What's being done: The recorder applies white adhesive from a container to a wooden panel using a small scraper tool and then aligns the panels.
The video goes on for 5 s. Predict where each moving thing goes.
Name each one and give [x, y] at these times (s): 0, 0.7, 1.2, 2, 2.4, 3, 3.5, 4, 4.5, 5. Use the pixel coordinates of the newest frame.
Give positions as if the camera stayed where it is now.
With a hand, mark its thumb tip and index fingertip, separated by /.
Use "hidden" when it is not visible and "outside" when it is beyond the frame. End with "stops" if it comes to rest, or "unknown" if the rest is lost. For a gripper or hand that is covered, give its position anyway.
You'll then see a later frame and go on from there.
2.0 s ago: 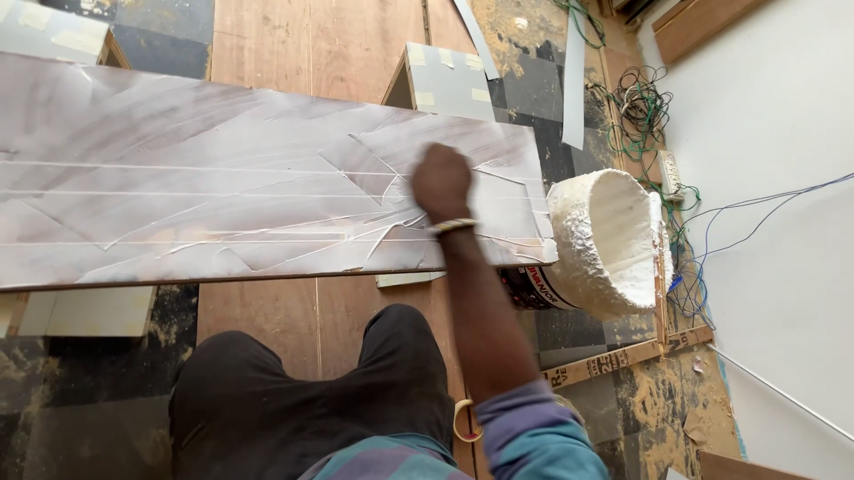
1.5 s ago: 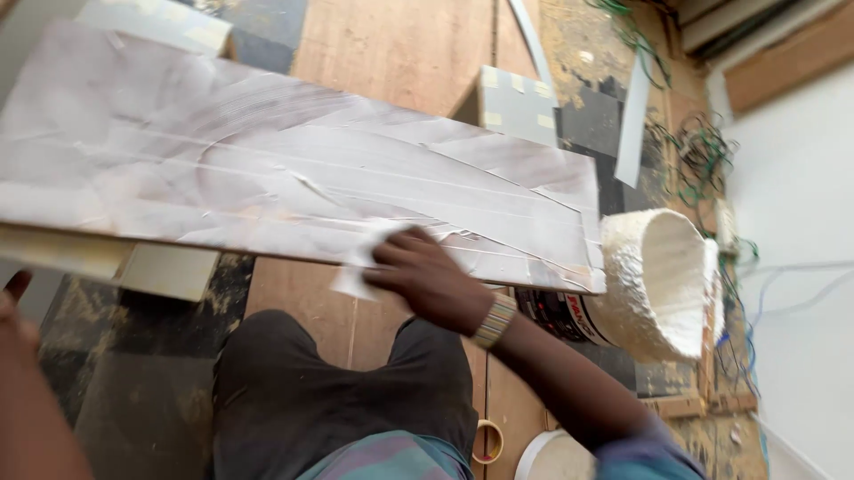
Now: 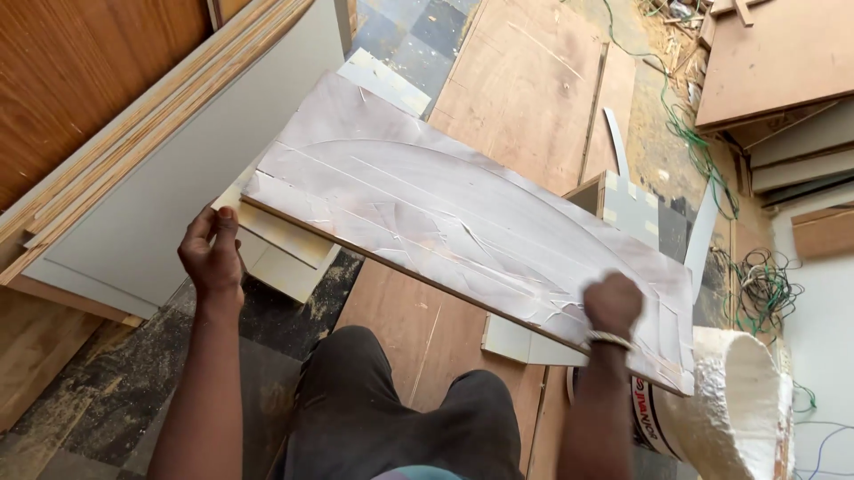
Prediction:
small white scraper: [586, 296] [482, 264] [377, 232] [620, 355] [675, 329] hidden hidden hidden hidden hidden
left hand: [228, 208]/[226, 203] [155, 429]/[147, 433] [242, 147]/[238, 151] [383, 181]/[377, 176] [338, 190]/[336, 185] [255, 221]/[253, 220] [251, 221]/[246, 221] [251, 224]/[242, 221] [248, 218]/[242, 215] [246, 225]/[236, 219]
right hand: [596, 282]/[603, 285] [573, 255]/[574, 258] [376, 252]/[376, 267] [633, 370]/[626, 354] [673, 331]/[673, 341] [365, 142]/[363, 142] [642, 258]/[646, 271] [388, 109]/[388, 111] [598, 238]/[605, 242] [348, 82]/[348, 85]

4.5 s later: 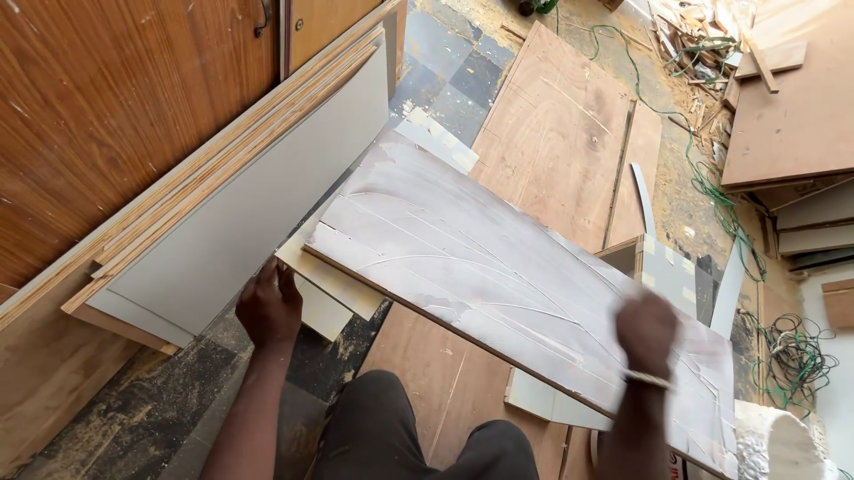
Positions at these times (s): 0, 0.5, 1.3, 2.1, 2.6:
right hand: [632, 299]/[639, 303] [389, 131]/[388, 133] [464, 210]/[464, 210] [560, 277]/[565, 279] [374, 260]/[372, 263]

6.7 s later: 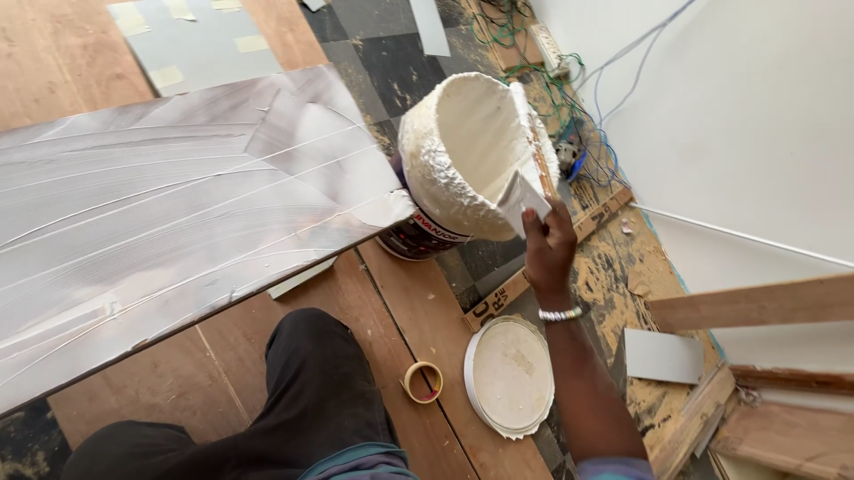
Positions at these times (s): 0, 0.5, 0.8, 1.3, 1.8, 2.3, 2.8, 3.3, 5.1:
small white scraper: [524, 203] [463, 255] [481, 263] [291, 164] outside [395, 176] outside [123, 410] [457, 349]
right hand: [522, 210]/[518, 204] [489, 265]/[474, 249] [482, 271]/[479, 256] [325, 189]/[326, 184] outside [397, 184]/[406, 175] outside [156, 405]/[163, 398] [463, 351]/[470, 350]

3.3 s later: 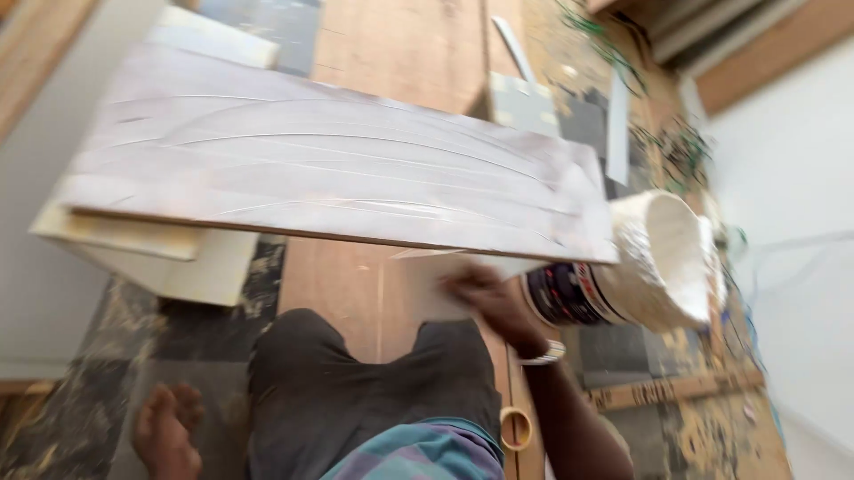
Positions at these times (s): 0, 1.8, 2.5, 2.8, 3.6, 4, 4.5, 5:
small white scraper: [432, 281] [565, 409] [532, 426] [555, 411] hidden hidden hidden hidden
right hand: [452, 288]/[450, 289] [571, 413]/[575, 416] [551, 429]/[557, 410] [574, 409]/[566, 399] [460, 389]/[449, 358] [466, 370]/[417, 357] [415, 377]/[407, 355] [406, 401]/[396, 387]

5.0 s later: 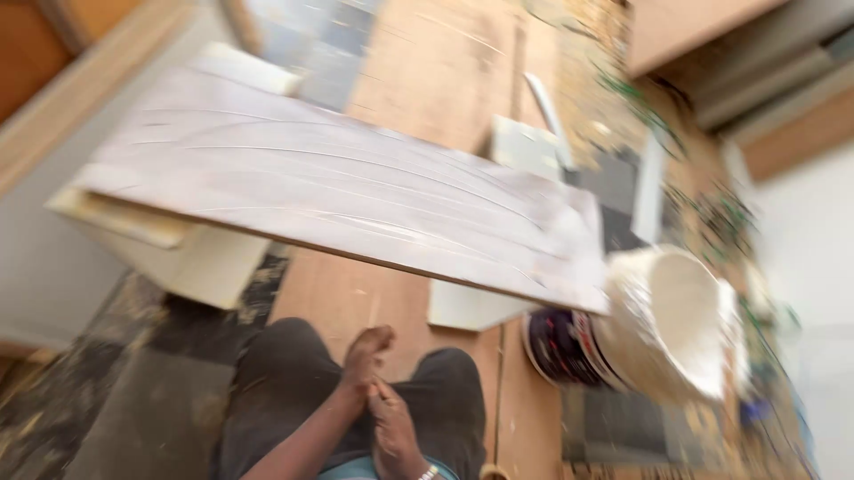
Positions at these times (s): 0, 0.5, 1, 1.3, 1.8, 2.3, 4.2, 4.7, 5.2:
left hand: [384, 328]/[395, 328] [388, 303]/[385, 292] [355, 282]/[367, 293] [347, 302]/[347, 322] [369, 305]/[360, 305] [334, 280]/[349, 309] [34, 249]/outside [25, 258]/[1, 244] [36, 266]/[16, 266]
right hand: [376, 385]/[370, 372] [385, 339]/[367, 332] [390, 333]/[357, 323] [369, 345]/[347, 326] [367, 359]/[361, 338] [337, 366]/[329, 341] unknown

